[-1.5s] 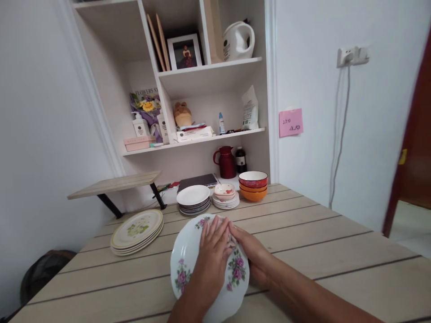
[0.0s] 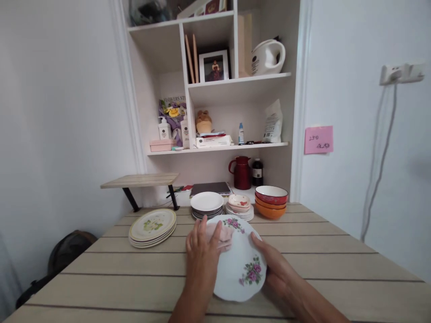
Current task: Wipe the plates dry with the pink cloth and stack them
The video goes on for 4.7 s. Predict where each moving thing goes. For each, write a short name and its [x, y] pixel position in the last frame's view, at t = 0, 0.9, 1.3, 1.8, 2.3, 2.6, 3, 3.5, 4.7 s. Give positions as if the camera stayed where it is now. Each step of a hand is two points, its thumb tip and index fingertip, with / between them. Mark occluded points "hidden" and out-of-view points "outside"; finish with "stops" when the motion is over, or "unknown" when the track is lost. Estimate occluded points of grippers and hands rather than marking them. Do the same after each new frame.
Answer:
white plate with purple flowers: [233, 257] [221, 269] [230, 256] [225, 268] [232, 250] [232, 256] [233, 253] stops
pink cloth: [219, 236] [230, 243] [227, 241] [214, 238] [248, 267] [212, 245] [237, 260] [211, 240] [218, 242]
left hand: [214, 246]/[221, 224] [230, 251]/[232, 225] [223, 254]/[234, 234] [204, 247]/[216, 227] [242, 271]/[254, 247] [207, 246]/[212, 228] [234, 262]/[239, 242] [206, 247]/[208, 225] [217, 255]/[219, 232]
right hand: [248, 234]/[239, 233] [239, 237]/[231, 231] [248, 230]/[239, 226] [241, 238]/[232, 234] [251, 231]/[243, 229] [248, 233]/[241, 230] [251, 232]/[244, 230] [250, 234]/[243, 233] [254, 230]/[245, 230]

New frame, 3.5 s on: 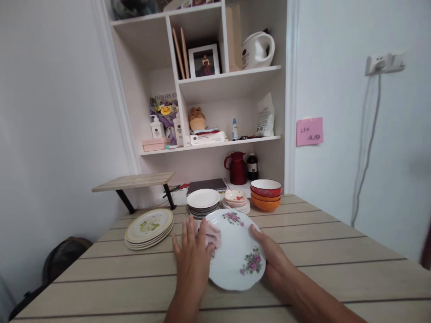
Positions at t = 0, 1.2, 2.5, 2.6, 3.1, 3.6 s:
white plate with purple flowers: [232, 249] [233, 247] [236, 239] [231, 249] [218, 259] [227, 258]
pink cloth: [209, 237] [216, 238] [219, 241] [219, 243] [211, 233] [230, 244]
left hand: [204, 244]/[205, 222] [215, 251]/[217, 229] [233, 265]/[222, 228] [232, 265]/[225, 231] [217, 245]/[220, 226] [248, 274]/[244, 239]
right hand: [247, 228]/[240, 227] [250, 224]/[242, 225] [254, 219]/[246, 218] [247, 225]/[240, 223] [239, 230]/[229, 230] [245, 227]/[234, 227]

